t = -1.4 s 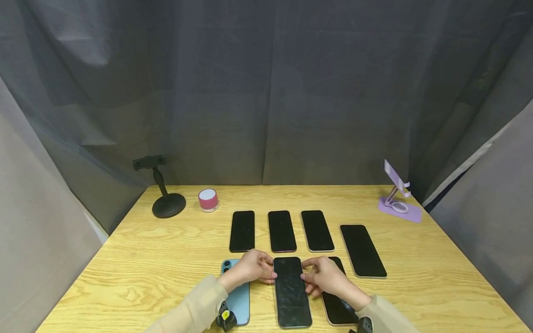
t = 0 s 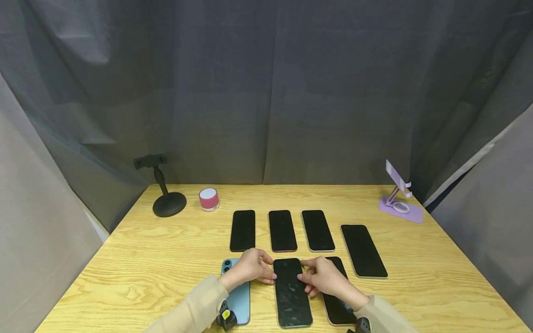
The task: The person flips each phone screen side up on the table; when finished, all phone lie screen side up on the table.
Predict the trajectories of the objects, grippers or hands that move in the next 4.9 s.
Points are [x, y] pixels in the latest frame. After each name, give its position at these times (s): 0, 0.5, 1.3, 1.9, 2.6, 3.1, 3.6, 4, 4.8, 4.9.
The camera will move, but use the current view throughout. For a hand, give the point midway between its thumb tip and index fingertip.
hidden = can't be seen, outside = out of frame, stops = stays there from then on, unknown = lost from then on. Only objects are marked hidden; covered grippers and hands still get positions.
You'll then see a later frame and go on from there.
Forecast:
left hand: [282, 267] [282, 266] [258, 252] [244, 259] [245, 261] [245, 260] [244, 261] [249, 259] stops
right hand: [305, 266] [306, 264] [278, 280] [252, 297] [252, 297] [252, 294] [249, 287] [245, 282] stops

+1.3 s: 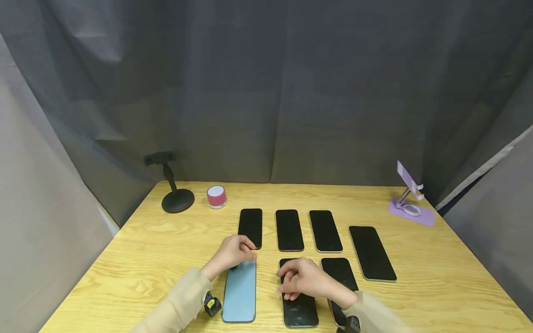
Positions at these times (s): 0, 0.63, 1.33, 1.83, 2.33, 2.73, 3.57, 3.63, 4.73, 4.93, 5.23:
blue smartphone: [240, 289] [240, 288] [241, 289] [241, 287] [242, 288] [244, 285] [242, 284] [242, 284] [245, 282] [248, 282] [249, 280]
left hand: [264, 251] [250, 257] stops
right hand: [284, 279] [258, 295] [258, 295] [257, 293] [254, 285] [250, 280] [249, 278] [249, 278] [249, 262] [249, 260] [253, 259]

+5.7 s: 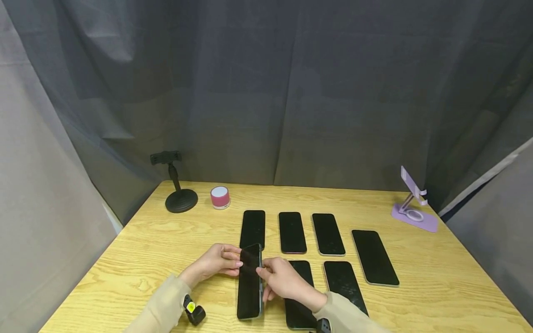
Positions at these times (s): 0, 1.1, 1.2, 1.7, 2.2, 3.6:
right hand: [266, 272] [265, 276] stops

